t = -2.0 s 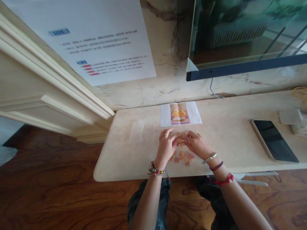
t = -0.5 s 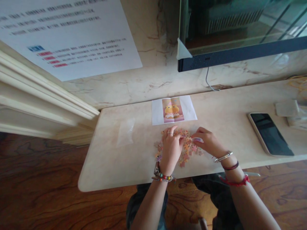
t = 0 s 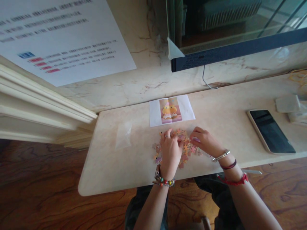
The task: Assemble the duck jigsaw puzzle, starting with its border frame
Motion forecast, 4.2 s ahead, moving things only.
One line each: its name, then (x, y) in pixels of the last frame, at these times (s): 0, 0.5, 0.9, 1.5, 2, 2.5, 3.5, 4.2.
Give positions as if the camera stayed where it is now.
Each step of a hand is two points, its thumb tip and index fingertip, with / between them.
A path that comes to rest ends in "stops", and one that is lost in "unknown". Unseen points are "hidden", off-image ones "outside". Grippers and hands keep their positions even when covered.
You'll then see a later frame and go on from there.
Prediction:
left hand: (180, 141)/(180, 143) (180, 144)/(180, 142) (175, 141)/(179, 143) (186, 146)/(188, 142) (183, 145)/(186, 146) (163, 136)/(165, 133) (159, 150)/(166, 150) (151, 145)/(155, 143)
right hand: (191, 140)/(190, 141) (196, 139)/(194, 139) (199, 136)/(196, 139) (189, 142)/(188, 142) (193, 141)/(193, 141) (200, 134)/(200, 136) (198, 132)/(192, 133) (183, 138)/(182, 137)

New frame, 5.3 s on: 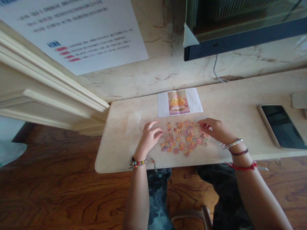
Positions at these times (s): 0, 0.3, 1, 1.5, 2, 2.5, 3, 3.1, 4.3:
left hand: (161, 133)/(162, 134) (161, 131)/(162, 132) (154, 143)/(157, 141) (164, 151)/(165, 148) (167, 165)/(169, 161) (167, 150)/(158, 137) (169, 142)/(168, 129) (169, 143)/(167, 129) (182, 172)/(188, 158)
right hand: (202, 128)/(198, 125) (205, 127)/(200, 124) (209, 137)/(207, 132) (207, 150)/(205, 142) (193, 152)/(191, 147) (202, 147)/(204, 132) (193, 141)/(193, 126) (194, 141)/(193, 126) (196, 166)/(190, 153)

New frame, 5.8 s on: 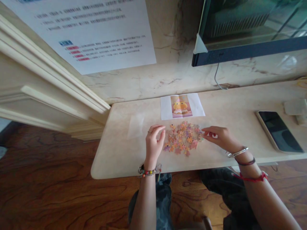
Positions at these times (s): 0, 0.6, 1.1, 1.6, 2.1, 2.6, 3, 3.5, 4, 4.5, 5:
brownish jigsaw piece: hidden hidden hidden (202, 132) (213, 129) stops
left hand: (163, 132)/(165, 130) (163, 130)/(166, 128) (161, 132)/(162, 129) (167, 132)/(170, 129) (161, 133)/(161, 131) (159, 134)/(160, 134) (160, 135)/(161, 133) (161, 134)/(162, 134) (174, 136)/(173, 136) (174, 138)/(174, 139) (182, 140)/(182, 136)
right hand: (204, 136)/(202, 134) (203, 134)/(201, 135) (203, 138)/(200, 136) (204, 137)/(201, 137) (215, 130)/(215, 130) (203, 128)/(198, 128) (224, 122)/(221, 122) (215, 126)/(211, 126) (192, 137)/(187, 135) (198, 131)/(196, 132) (198, 136)/(199, 139)

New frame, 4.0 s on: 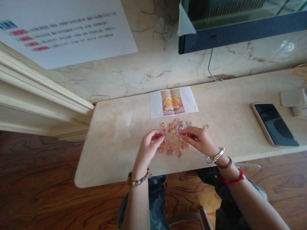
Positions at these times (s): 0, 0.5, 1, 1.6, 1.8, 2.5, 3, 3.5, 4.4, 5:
lilac jigsaw piece: hidden hidden hidden hidden hidden hidden (192, 128) (208, 122) stops
left hand: (164, 137)/(163, 137) (165, 139)/(164, 140) (173, 142)/(173, 137) (163, 135)/(165, 132) (164, 135)/(166, 133) (162, 136)/(165, 134) (162, 136)/(165, 134) (164, 136)/(168, 133) (170, 136)/(172, 133) (166, 135)/(168, 133)
right hand: (183, 138)/(178, 135) (190, 131)/(189, 131) (191, 135)/(191, 139) (207, 123)/(205, 123) (198, 123)/(193, 120) (213, 125)/(213, 126) (190, 129)/(190, 129) (207, 125)/(206, 123) (209, 123)/(208, 123) (212, 126)/(212, 128)

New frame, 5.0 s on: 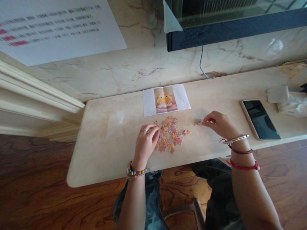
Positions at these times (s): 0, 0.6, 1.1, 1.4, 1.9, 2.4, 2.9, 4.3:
greenish jigsaw piece: (188, 132) (185, 133) (184, 133) (188, 130) (198, 128) (209, 126) stops
left hand: (158, 133)/(161, 131) (157, 132)/(159, 130) (155, 132)/(157, 130) (163, 135)/(165, 132) (169, 138)/(173, 136) (167, 139)/(169, 139) stops
right hand: (203, 123)/(203, 125) (188, 134)/(188, 133) (186, 134)/(183, 130) (189, 131)/(189, 129) (189, 132)/(188, 129) (186, 134)/(186, 134) (186, 139)/(184, 137) (183, 138)/(182, 138)

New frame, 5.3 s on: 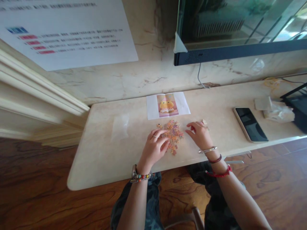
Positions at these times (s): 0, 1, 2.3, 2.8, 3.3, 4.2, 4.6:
orange-pink jigsaw piece: hidden hidden (175, 154) (196, 135) (201, 132) hidden hidden
pink jigsaw piece: hidden hidden hidden hidden hidden (185, 137) (198, 129)
left hand: (167, 142)/(170, 141) (166, 141)/(169, 140) (157, 139)/(161, 138) (156, 138)/(160, 137) (155, 139)/(159, 137) (154, 148)/(152, 148) (154, 151)/(152, 151)
right hand: (188, 129)/(188, 128) (202, 124)/(200, 124) (175, 155)/(174, 151) (196, 136)/(197, 135) (166, 155)/(165, 152) (184, 137)/(185, 136) (196, 131)/(196, 128)

